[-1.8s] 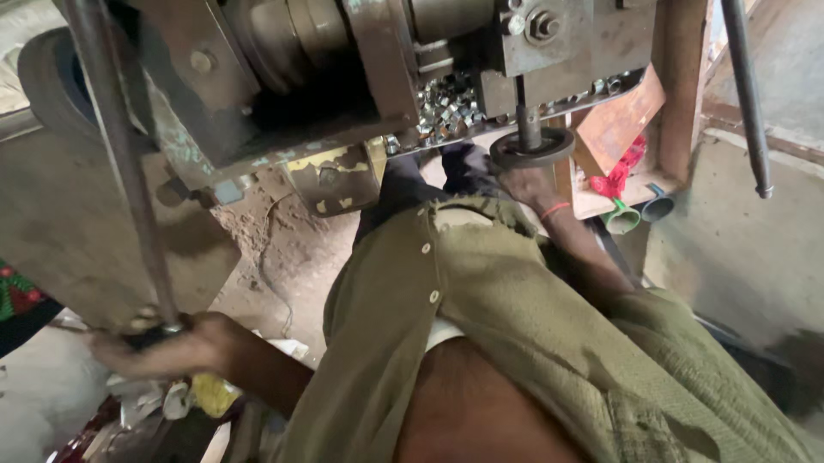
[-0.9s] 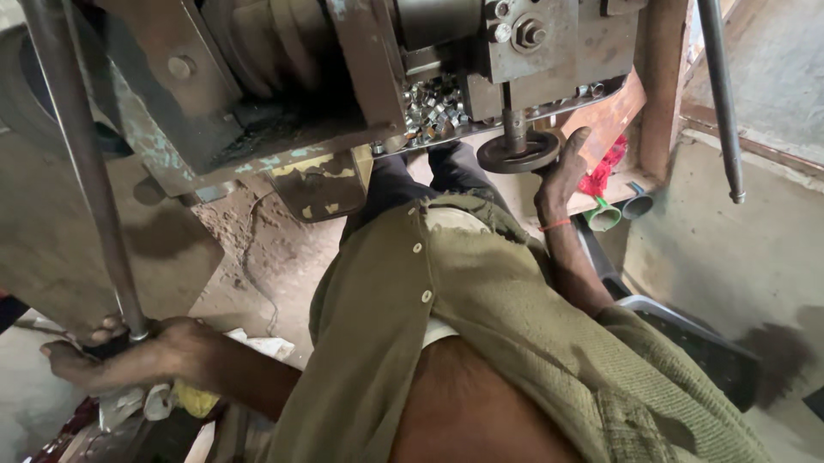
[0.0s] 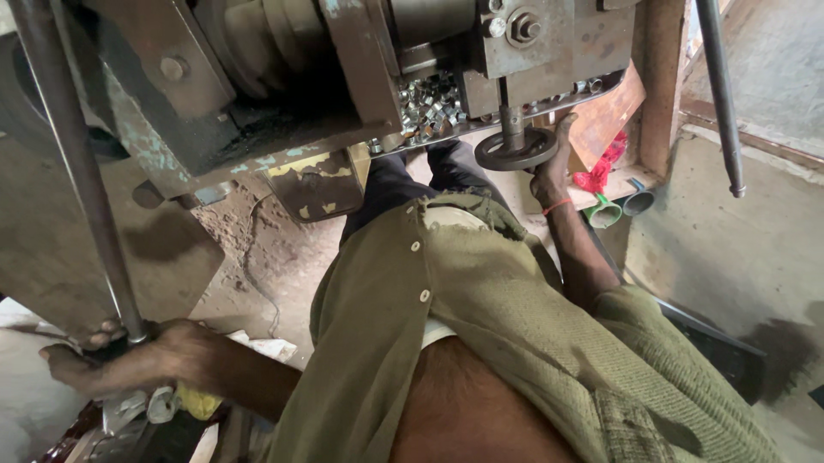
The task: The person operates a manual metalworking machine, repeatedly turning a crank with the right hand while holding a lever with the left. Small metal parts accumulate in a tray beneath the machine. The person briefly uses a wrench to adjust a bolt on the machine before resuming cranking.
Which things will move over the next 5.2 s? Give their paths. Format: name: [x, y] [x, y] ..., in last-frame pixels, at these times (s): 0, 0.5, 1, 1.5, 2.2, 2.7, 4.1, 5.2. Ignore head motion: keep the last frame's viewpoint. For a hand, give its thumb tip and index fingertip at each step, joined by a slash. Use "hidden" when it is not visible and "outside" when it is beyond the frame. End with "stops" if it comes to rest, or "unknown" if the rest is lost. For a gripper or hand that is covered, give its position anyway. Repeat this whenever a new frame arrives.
long steel lever with knob end: [90, 180] [90, 180] [91, 185] [113, 179] [93, 177] [96, 183] [98, 179] [96, 176]
left hand: [51, 361]/[64, 344] [64, 369]/[60, 342] [55, 367]/[61, 343] [82, 375]/[71, 346] [60, 359]/[52, 334] stops
right hand: [577, 115]/[527, 132] [576, 121]/[530, 128] [535, 165]/[523, 164] [498, 160]/[499, 158] [570, 141]/[535, 145] [585, 120]/[534, 130] [535, 164]/[524, 168] [511, 155]/[504, 163]

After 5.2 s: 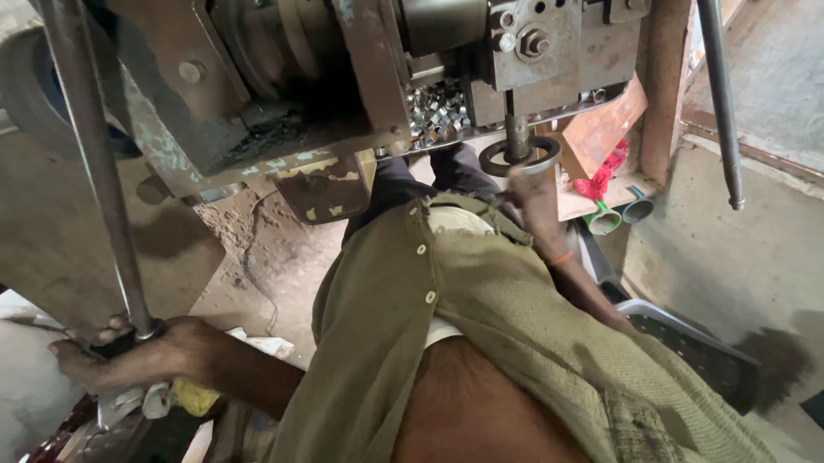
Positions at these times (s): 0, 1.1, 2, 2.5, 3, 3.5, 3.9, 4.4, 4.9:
long steel lever with knob end: [103, 180] [104, 183] [108, 184] [122, 187] [145, 184] [133, 179] [156, 183] [170, 209] [171, 219]
crank handwheel: [520, 156] [521, 155] [524, 160] [533, 168] [530, 170] [513, 180] [514, 199] [442, 154] [442, 154]
left hand: [63, 360]/[66, 337] [64, 361]/[66, 341] [67, 357]/[66, 339] [78, 365]/[76, 343] [180, 315]/[128, 344] [122, 329]/[117, 315] [144, 310]/[144, 301] [165, 296]/[168, 299] [168, 290]/[169, 287]
right hand: [513, 165]/[506, 173] [572, 121]/[526, 135] [502, 189]/[494, 185] [489, 177]/[477, 161] [494, 171]/[493, 167] [529, 165]/[526, 158] [486, 179]/[474, 177] [512, 197]/[517, 191] [540, 246]/[548, 242]

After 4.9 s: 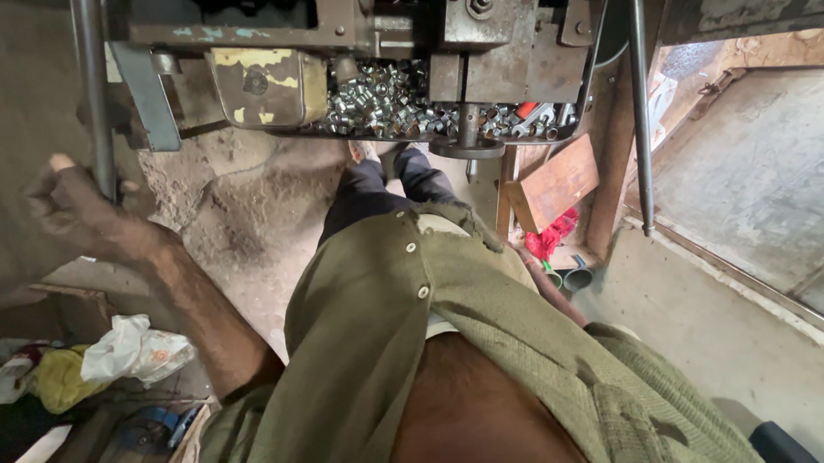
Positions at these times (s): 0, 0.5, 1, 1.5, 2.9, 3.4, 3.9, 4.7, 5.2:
long steel lever with knob end: [95, 90] [95, 41] outside hidden outside [41, 5] [26, 27] [19, 56] [27, 89]
slim steel lever rod: [642, 116] [642, 116] [642, 116] [642, 116] hidden hidden hidden outside outside
left hand: [67, 169]/[69, 172] [73, 104]/[86, 100] outside outside [60, 102]/[40, 100] [59, 102]/[70, 110] [62, 119]/[76, 129] [47, 147]/[76, 157] [26, 172]/[64, 174]
right hand: [484, 242]/[491, 242] [460, 207]/[470, 206] [447, 202]/[453, 201] [487, 143]/[495, 127] unknown

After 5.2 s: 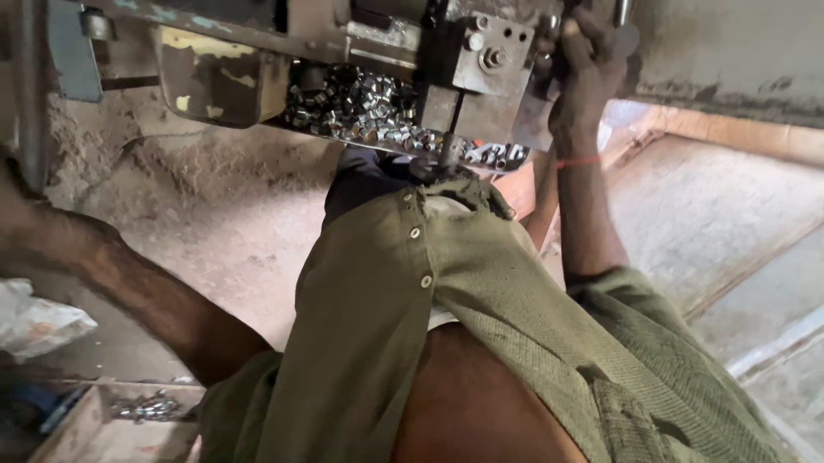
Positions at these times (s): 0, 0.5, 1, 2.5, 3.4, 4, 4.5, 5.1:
long steel lever with knob end: [31, 90] [125, 116] stops
silver open-ended wrench: hidden hidden hidden [438, 106] [444, 80] [480, 91] [479, 87] [526, 49]
left hand: outside/[38, 174] [253, 183]/[258, 179] [307, 223]/[299, 217] [457, 88]/[461, 79] [454, 50]/[436, 78] [483, 86]/[490, 129] [416, 83]/[408, 66] [444, 73]/[425, 48]
right hand: [564, 33]/[564, 25] [513, 192]/[508, 197] [493, 125]/[495, 135] [424, 136]/[425, 113] [449, 95]/[427, 108] [496, 98]/[493, 128] [499, 94]/[491, 89] [545, 74]/[532, 87]

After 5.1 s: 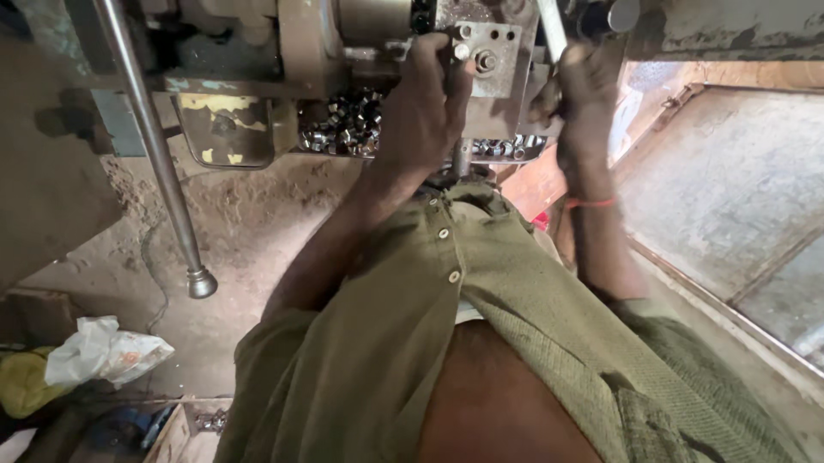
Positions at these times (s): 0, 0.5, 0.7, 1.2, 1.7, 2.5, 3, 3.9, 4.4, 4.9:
silver open-ended wrench: [551, 26] [490, 88] stops
small steel tool bit: hidden hidden hidden hidden hidden hidden hidden hidden [464, 29] [491, 70]
left hand: [467, 65]/[445, 42] [445, 66]/[450, 62] [438, 53]/[440, 50] [429, 77]/[400, 113] [397, 213]/[378, 216] [447, 50]/[438, 6] [453, 26]/[448, 17] [461, 24]/outside [442, 35]/[454, 6] [467, 67]/[476, 52]
right hand: [576, 50]/[562, 65] [532, 119]/[534, 102] [625, 138]/[580, 121] [521, 115]/[523, 121] [551, 98]/[544, 107] unknown

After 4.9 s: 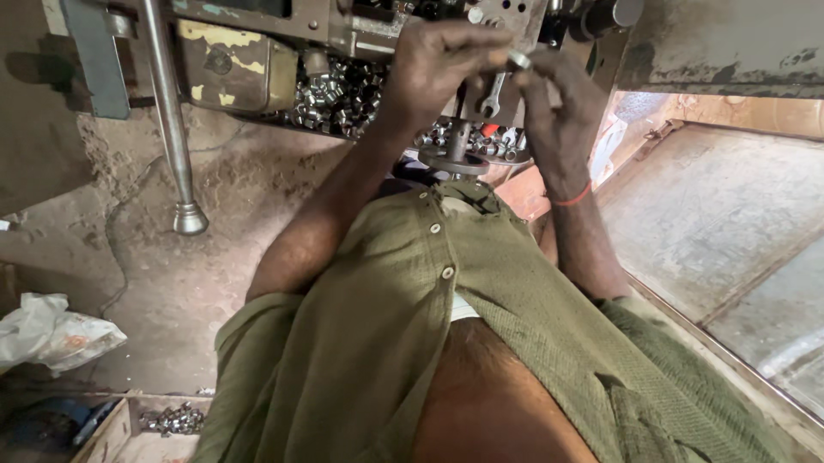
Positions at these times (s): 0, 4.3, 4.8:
small steel tool bit: [518, 59] outside hidden
left hand: [494, 54]/[504, 40] [498, 9]/[485, 4] [431, 77]/[432, 67]

